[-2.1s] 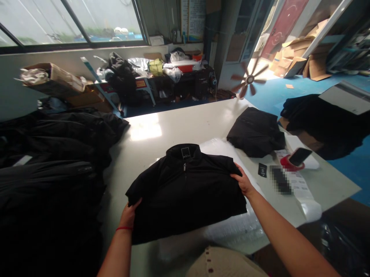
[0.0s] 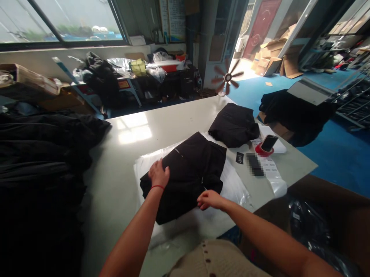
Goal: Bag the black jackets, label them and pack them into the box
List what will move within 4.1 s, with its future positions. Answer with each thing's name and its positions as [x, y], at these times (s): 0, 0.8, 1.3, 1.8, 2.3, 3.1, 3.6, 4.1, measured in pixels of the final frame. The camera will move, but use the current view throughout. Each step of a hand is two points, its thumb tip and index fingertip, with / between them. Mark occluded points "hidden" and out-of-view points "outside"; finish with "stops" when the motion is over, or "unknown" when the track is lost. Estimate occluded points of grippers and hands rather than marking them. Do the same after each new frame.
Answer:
folded black jacket: [185, 175] [182, 177] [185, 178] [189, 180] [189, 185] stops
left hand: [166, 168]/[160, 160] [153, 196]/[159, 193] [163, 193]/[171, 194] [146, 188]/[144, 189] [164, 198]/[158, 190] [192, 212]/[195, 197] [197, 198]/[195, 196] [191, 200]/[189, 197]
right hand: [197, 197]/[198, 199] [209, 149]/[208, 151] [209, 151]/[210, 150] [225, 148]/[224, 151] [219, 177]/[218, 170] [204, 213]/[198, 213] [198, 196]/[203, 195] [199, 192]/[201, 195]

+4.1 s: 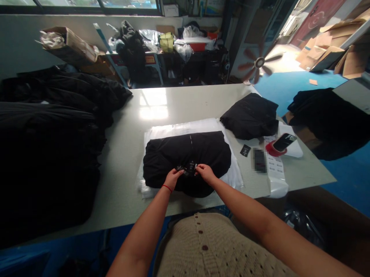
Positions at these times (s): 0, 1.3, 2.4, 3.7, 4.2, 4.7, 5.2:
left hand: [184, 171]/[184, 169] [185, 165]/[186, 166] [186, 157]/[185, 160] [186, 173]/[189, 169] [189, 175]/[193, 166] stops
right hand: [194, 167]/[195, 171] [193, 159]/[193, 156] [194, 154]/[196, 151] [200, 177]/[194, 176] [196, 174]/[196, 174] stops

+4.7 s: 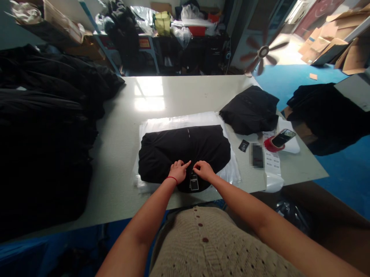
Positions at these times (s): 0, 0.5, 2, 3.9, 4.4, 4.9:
left hand: [185, 170]/[190, 162] [184, 170]/[190, 162] [183, 174]/[191, 170] unknown
right hand: [194, 169]/[194, 170] [194, 171]/[194, 171] [195, 172]/[193, 171] [214, 149]/[228, 143] [209, 151]/[210, 141] unknown

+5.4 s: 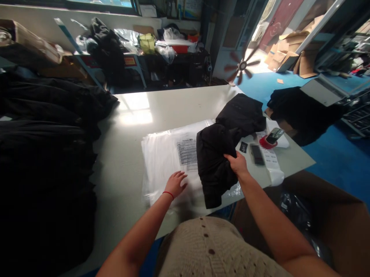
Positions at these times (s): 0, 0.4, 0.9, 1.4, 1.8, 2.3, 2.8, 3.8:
folded black jacket: [217, 162] [231, 162] [235, 166] [236, 164] [234, 159] [205, 167] [200, 166] hidden
clear plastic bag with printed text: [188, 163] [188, 163] [197, 160] [196, 154] [195, 150] [194, 152] [207, 140] [200, 154]
left hand: [186, 182]/[188, 176] [198, 186]/[200, 179] [197, 178]/[197, 179] [199, 168]/[197, 166] [199, 156]/[201, 161] [183, 139]/[186, 143] [210, 152]/[210, 142] [188, 181]/[189, 170]
right hand: [224, 154]/[225, 153] [239, 157]/[239, 155] [242, 161]/[241, 159] [246, 161]/[244, 160] [243, 161]/[243, 162] [209, 172]/[206, 169] [195, 162]/[193, 155] unknown

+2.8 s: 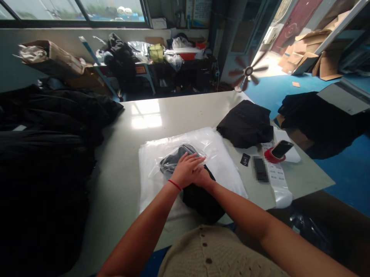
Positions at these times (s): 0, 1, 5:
folded black jacket: [193, 181] hidden [172, 147]
clear plastic bag with printed text: [185, 164] [181, 175] [178, 140]
left hand: [201, 168]/[203, 157] [178, 198]/[179, 186] unknown

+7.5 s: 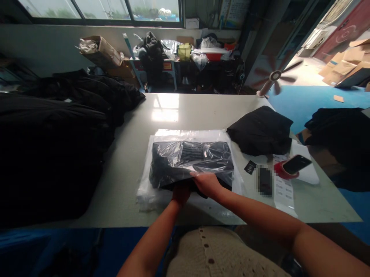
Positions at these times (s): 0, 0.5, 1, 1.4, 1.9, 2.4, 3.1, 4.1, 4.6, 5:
left hand: [191, 187]/[193, 181] [190, 193]/[188, 189] [191, 195]/[193, 189] [193, 197]/[192, 201] [195, 199]/[195, 198] [187, 181]/[190, 179] [189, 190]/[189, 185] [188, 186]/[189, 187] [187, 186]/[189, 186] [190, 190]/[189, 189]
right hand: [193, 180]/[188, 175] [199, 188]/[191, 184] [198, 173]/[191, 168] [197, 183]/[190, 182] [193, 173]/[189, 172] [198, 182]/[192, 176] [198, 183]/[191, 176] [204, 197]/[199, 186] [203, 187]/[202, 186] [199, 206]/[198, 198]

